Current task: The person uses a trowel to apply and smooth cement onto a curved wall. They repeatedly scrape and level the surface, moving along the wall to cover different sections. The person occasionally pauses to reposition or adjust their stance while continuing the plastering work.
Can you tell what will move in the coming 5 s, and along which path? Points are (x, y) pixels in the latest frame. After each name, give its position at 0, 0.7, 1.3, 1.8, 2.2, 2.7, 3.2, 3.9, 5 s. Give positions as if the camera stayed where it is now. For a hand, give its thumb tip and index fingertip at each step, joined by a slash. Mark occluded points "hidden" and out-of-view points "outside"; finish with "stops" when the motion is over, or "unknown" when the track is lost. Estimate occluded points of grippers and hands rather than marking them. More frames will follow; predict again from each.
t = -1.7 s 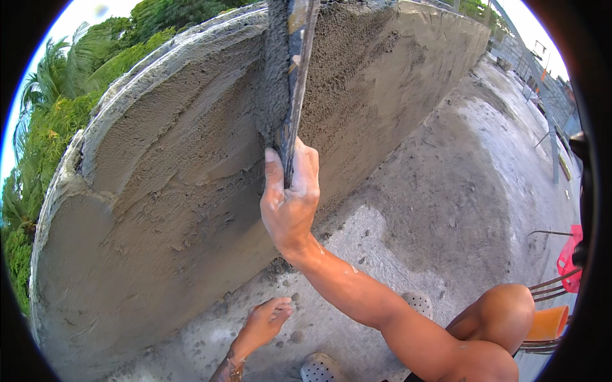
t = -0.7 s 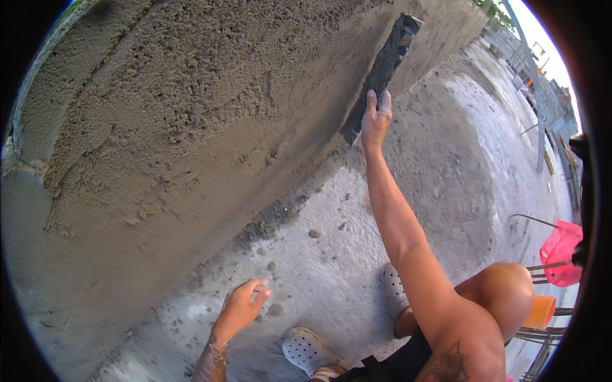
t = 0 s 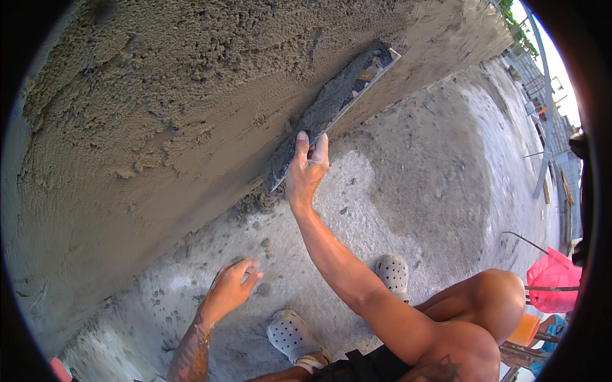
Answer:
long flat wooden plastering float: (335, 107) (198, 178) (143, 341) outside outside outside (156, 381) (226, 266) (421, 78)
left hand: (260, 274)/(255, 265) (242, 309)/(240, 304) (86, 350)/(88, 328) unknown
right hand: (305, 132)/(304, 137) (186, 236)/(189, 219) (196, 345)/(186, 330) outside/(174, 380) (193, 354)/(176, 340) (255, 235)/(253, 232) (247, 252)/(246, 248) (247, 280)/(238, 261) (399, 102)/(402, 101)

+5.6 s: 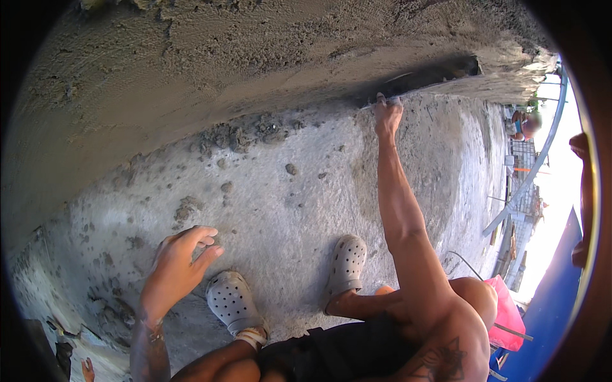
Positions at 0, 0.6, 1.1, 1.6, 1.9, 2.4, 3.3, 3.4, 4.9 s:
long flat wooden plastering float: (421, 79) (379, 73) (342, 73) (204, 129) (54, 321) (65, 331) (81, 325) (86, 322) (458, 95)
left hand: (220, 252)/(212, 234) (222, 253)/(216, 237) (222, 255)/(216, 239) (120, 249)/(86, 210) unknown
right hand: (378, 94)/(380, 96) (330, 102)/(334, 107) (283, 113)/(285, 108) (180, 226)/(180, 214) (125, 299)/(104, 275) (218, 238)/(211, 222) (183, 273)/(165, 228) (178, 288)/(152, 237) (439, 95)/(441, 98)

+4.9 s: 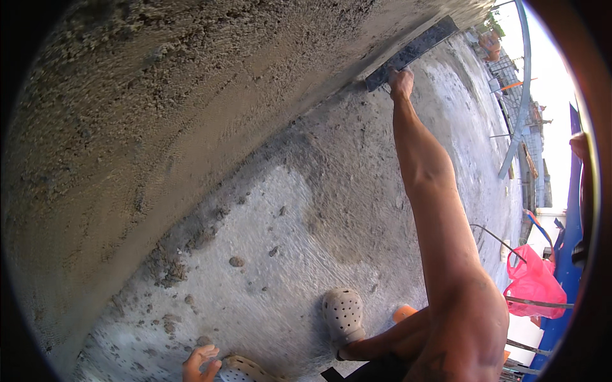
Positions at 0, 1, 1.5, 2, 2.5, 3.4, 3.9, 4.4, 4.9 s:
long flat wooden plastering float: (411, 53) (385, 54) (342, 63) (329, 108) (331, 94) (366, 48) (398, 18) outside outside
left hand: (218, 360)/(211, 349) (210, 364)/(210, 353) (205, 364)/(203, 351) (204, 361)/(199, 352) (199, 355)/(194, 344) (197, 361)/(190, 345) (196, 359)/(190, 343) (195, 358)/(190, 344) (196, 359)/(193, 348)
right hand: (388, 63)/(393, 65) (359, 68)/(362, 75) (300, 105)/(303, 100) (328, 107)/(322, 117) (331, 88)/(326, 100) (373, 40)/(366, 49) (411, 11)/(399, 22) outside/(426, 3) outside

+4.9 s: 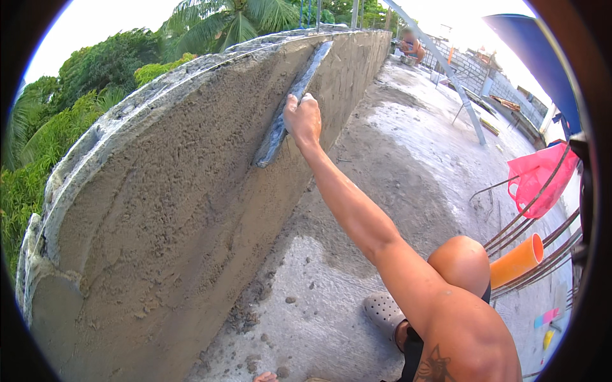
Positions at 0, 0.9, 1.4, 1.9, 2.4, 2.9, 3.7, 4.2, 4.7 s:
long flat wooden plastering float: (292, 101) (267, 155) (307, 171) (290, 168) (317, 151) (297, 153) (317, 156) (318, 150) (307, 160)
left hand: (275, 380)/(271, 375) outside/(271, 376) outside/(274, 379) outside/(279, 379) outside/(272, 378) outside/(276, 378) outside/(274, 377) outside/(275, 380) outside/(278, 375)
right hand: (291, 98)/(297, 104) (260, 184)/(259, 185) (303, 170)/(304, 173) (285, 177)/(287, 179) (311, 167)/(309, 169) (292, 173)/(293, 179) (314, 172)/(317, 177) (312, 178)/(314, 177) (300, 194)/(303, 195)

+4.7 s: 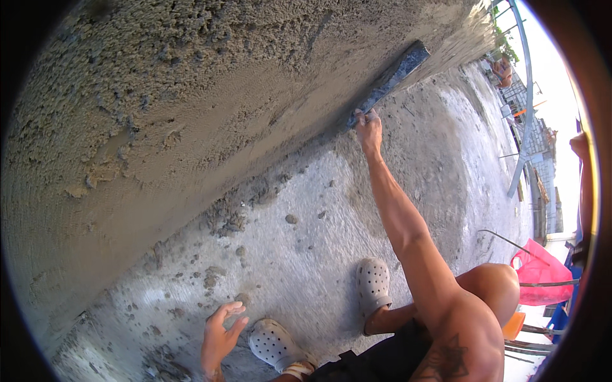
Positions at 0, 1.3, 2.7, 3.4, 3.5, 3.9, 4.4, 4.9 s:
long flat wooden plastering float: (387, 84) (288, 133) outside hidden hidden hidden hidden (541, 224)
right hand: (359, 111)/(360, 113) (247, 178)/(251, 179) (173, 369)/(150, 350) (219, 264)/(222, 247) (215, 256)/(215, 239) (196, 223)/(197, 212) (364, 263)/(362, 256) (522, 255)/(515, 227)

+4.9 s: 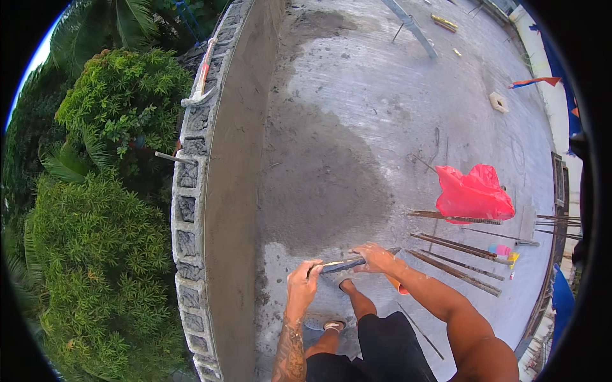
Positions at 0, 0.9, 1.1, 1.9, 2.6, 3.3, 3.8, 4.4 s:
long flat wooden plastering float: (344, 265) (332, 126) (304, 110) (266, 31) (260, 37) (249, 55) (236, 98) (263, 46)
left hand: (318, 269)/(317, 264) (210, 62)/(203, 60) (210, 62)/(198, 55) (203, 67)/(185, 77) (210, 60)/(198, 66) stops
right hand: (353, 271)/(348, 250) (334, 118)/(334, 123) (300, 113)/(303, 115) (266, 30)/(271, 31) (259, 40)/(261, 41) (251, 62)/(252, 60) (241, 109)/(241, 104) (262, 50)/(265, 53)

